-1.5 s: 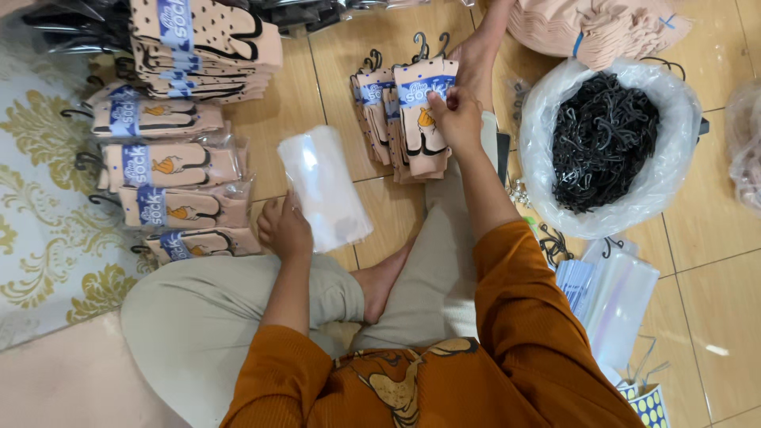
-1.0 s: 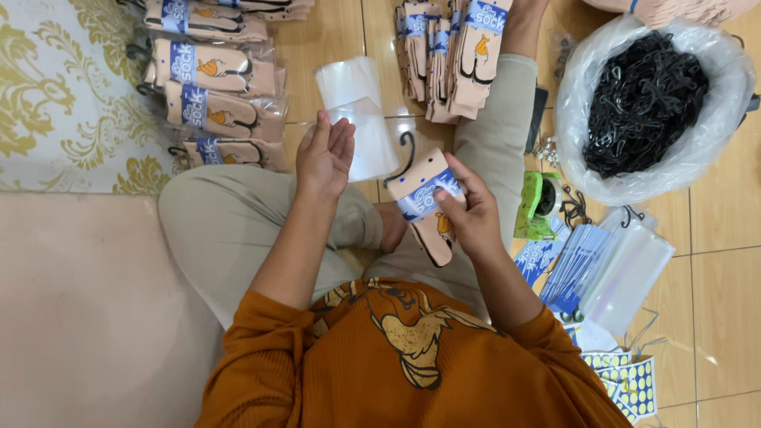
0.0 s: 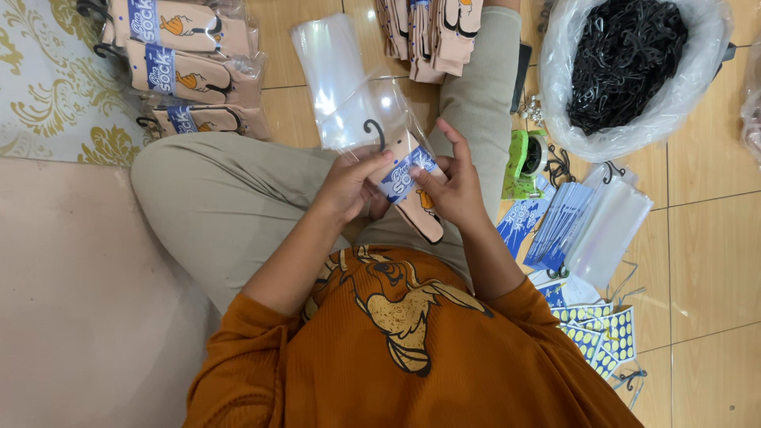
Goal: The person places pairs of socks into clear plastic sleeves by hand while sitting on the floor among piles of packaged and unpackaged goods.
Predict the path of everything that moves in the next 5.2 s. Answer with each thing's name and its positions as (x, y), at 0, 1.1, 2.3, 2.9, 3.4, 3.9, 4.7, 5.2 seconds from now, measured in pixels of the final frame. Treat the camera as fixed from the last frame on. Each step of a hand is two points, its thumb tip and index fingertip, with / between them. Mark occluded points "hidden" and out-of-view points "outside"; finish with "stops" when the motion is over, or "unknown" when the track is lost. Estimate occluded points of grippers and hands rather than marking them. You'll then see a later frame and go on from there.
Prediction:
peach sock pair with blue label: (408, 187) (449, 228) (511, 191) (488, 168) (344, 96) outside stops
peach sock pair with blue label: (461, 14) (461, 14) (461, 14) (461, 14) (461, 14) outside (419, 165) (433, 178)
clear plastic sleeve: (383, 128) (448, 230) (508, 192) (487, 166) (345, 95) outside stops
clear plastic sleeve: (333, 77) (333, 77) (333, 77) (333, 77) (333, 77) (333, 77) (348, 85) (370, 117)
left hand: (389, 150)/(386, 149) (439, 183)/(431, 168) (483, 153)/(499, 153) (453, 173)/(470, 144) (334, 126)/(346, 90) (320, 88)/(318, 65) (348, 78)/(349, 99) (389, 143)/(385, 146)
right hand: (415, 176)/(440, 127) (438, 170)/(451, 176) (536, 148)/(538, 163) (539, 199)/(539, 201) (466, 139)/(479, 102) outside (417, 169)/(446, 124) (435, 167)/(432, 140)

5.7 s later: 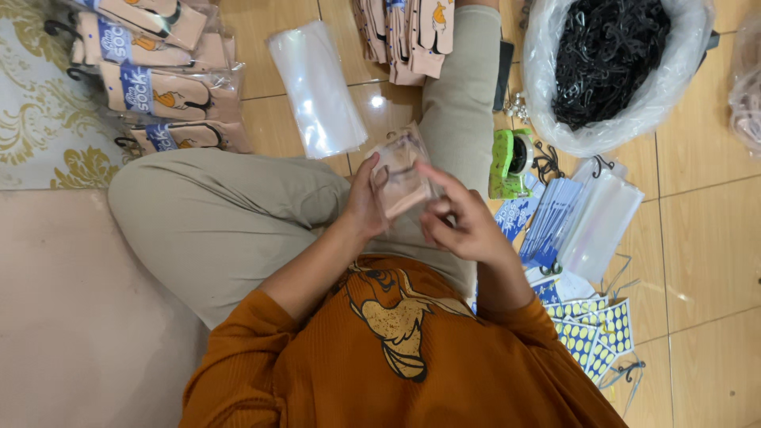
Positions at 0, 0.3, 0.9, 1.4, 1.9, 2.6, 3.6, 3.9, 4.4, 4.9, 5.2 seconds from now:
peach sock pair with blue label: (402, 176) (442, 239) (478, 205) (470, 199) (474, 169) (407, 151) (153, 37) stops
peach sock pair with blue label: (435, 21) (435, 21) (435, 21) (435, 21) (435, 21) (435, 21) (413, 139) (400, 186) (405, 183) (441, 184) (423, 190)
clear plastic sleeve: (402, 174) (438, 237) (482, 209) (466, 196) (469, 166) (405, 152) (155, 37) stops
clear plastic sleeve: (316, 89) (316, 89) (316, 89) (316, 89) (316, 89) (316, 89) (327, 97) (349, 108) (378, 130) (430, 173) (420, 192)
left hand: (385, 153)/(411, 165) (434, 195)/(427, 180) (459, 234)/(463, 153) (451, 146)/(465, 144) (441, 159)/(450, 138) (381, 164)/(389, 125) (304, 83)/(307, 93) (324, 86)/(331, 107) (385, 155)/(381, 159) (388, 156)/(413, 163) (393, 152)/(408, 174)
right hand: (430, 218)/(425, 166) (427, 176)/(436, 170) (541, 197)/(527, 210) (507, 139)/(506, 140) (531, 183)/(536, 179) (442, 157)/(462, 110) (420, 130)/(437, 87) (407, 181)/(433, 145) (419, 166)/(429, 130) (428, 165)/(445, 121) (451, 231)/(448, 188)

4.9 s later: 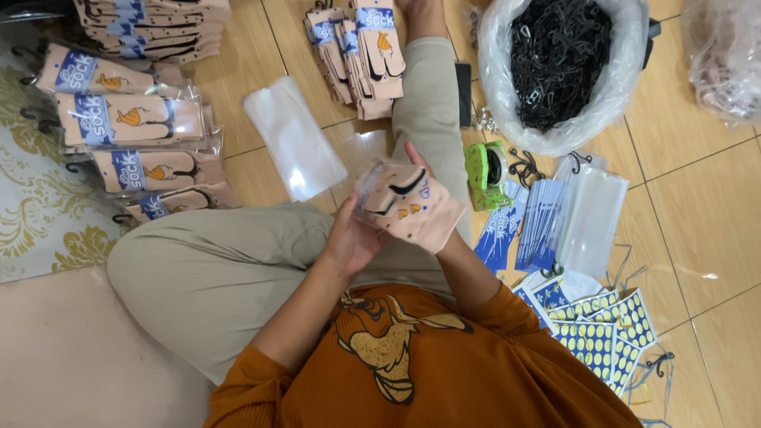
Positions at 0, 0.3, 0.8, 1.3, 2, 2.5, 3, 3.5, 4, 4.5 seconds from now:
peach sock pair with blue label: (410, 204) (391, 214) (421, 260) (427, 212) (453, 217) (435, 220) (234, 157) (101, 116) stops
peach sock pair with blue label: (380, 45) (380, 45) (380, 45) (380, 45) (380, 45) (380, 45) (380, 45) (371, 26) (357, 181) (361, 210)
clear plastic sleeve: (398, 196) (388, 216) (421, 260) (432, 209) (451, 215) (433, 218) (234, 156) (103, 116) stops
clear plastic sleeve: (295, 138) (295, 138) (295, 138) (295, 138) (295, 138) (295, 138) (295, 138) (295, 138) (289, 136) (320, 156)
left hand: (356, 187)/(383, 188) (362, 182)/(380, 199) (395, 199)/(398, 201) (450, 249)/(444, 181) (431, 188)/(428, 156) (402, 196)/(418, 176) (244, 186)/(239, 151) (274, 138)/(269, 120) (257, 127)/(269, 137) (280, 154)/(294, 170)
right hand: (398, 188)/(406, 145) (423, 249)/(412, 209) (397, 206)/(410, 200) (500, 208)/(490, 211) (479, 166)/(481, 179) (503, 210)/(501, 217) (406, 152)/(410, 119) (372, 6)/(385, 9) (377, 181)/(381, 145) (379, 210)/(396, 173)

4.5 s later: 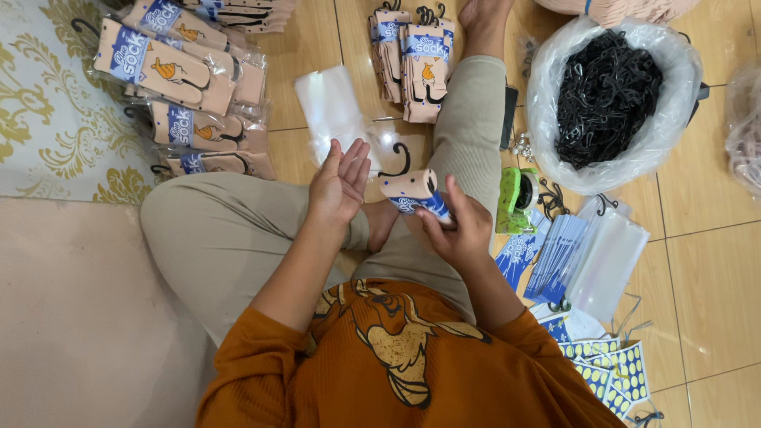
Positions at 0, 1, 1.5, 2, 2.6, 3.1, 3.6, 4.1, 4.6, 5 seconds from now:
peach sock pair with blue label: (419, 202) (415, 220) (414, 223) (438, 210) (453, 247) (439, 217) (476, 224) (492, 238) (479, 211) (427, 172)
clear plastic sleeve: (369, 149) (364, 165) (391, 177) (399, 162) (448, 246) (434, 214) (471, 209) (484, 236) (476, 206) (424, 170)
left hand: (336, 138)/(344, 156) (346, 157)/(354, 173) (390, 183)/(388, 191) (411, 179)/(409, 183) (435, 209)/(429, 204) (398, 166)/(398, 167) (483, 202)/(474, 198) (477, 210)/(483, 174) (450, 209)/(462, 185) (389, 189)/(392, 160)
right hand: (423, 209)/(450, 176) (419, 229)/(434, 217) (413, 214)/(434, 171) (432, 197)/(450, 168) (468, 218)/(466, 205) (475, 223)/(479, 221) (498, 180)/(499, 174) (520, 195)/(520, 208) (532, 236)/(529, 237) (459, 193)/(475, 146)

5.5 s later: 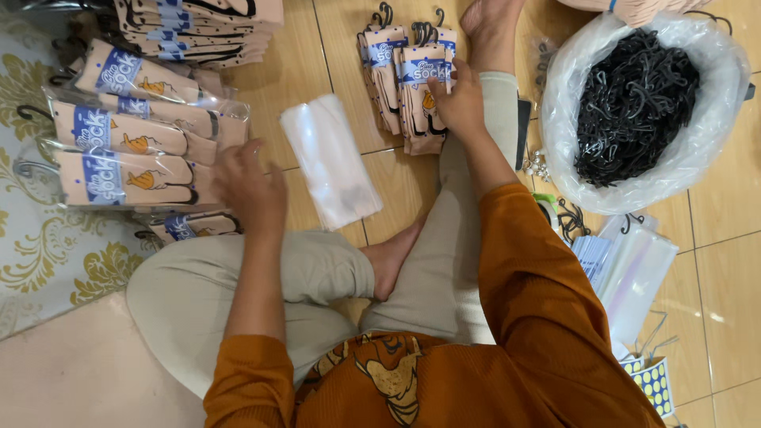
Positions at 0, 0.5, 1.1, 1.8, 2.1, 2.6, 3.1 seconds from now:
peach sock pair with blue label: (423, 97) (436, 155) (426, 310) (431, 294) (449, 280) (438, 285) (460, 328)
clear plastic sleeve: (331, 160) (315, 141) (379, 211) (411, 233) (384, 220) (436, 275) (458, 323)
left hand: (269, 174)/(259, 151) (322, 180)/(290, 161) (353, 222)/(363, 233) (403, 249)/(398, 258) (415, 257)/(408, 252) (412, 251)/(443, 255) (439, 249)/(431, 227)
right hand: (432, 82)/(453, 64) (446, 146)/(456, 119) (439, 312)/(460, 292) (440, 289)/(472, 239) (460, 278)/(456, 237) (466, 340)/(469, 289) (444, 268)/(467, 263)

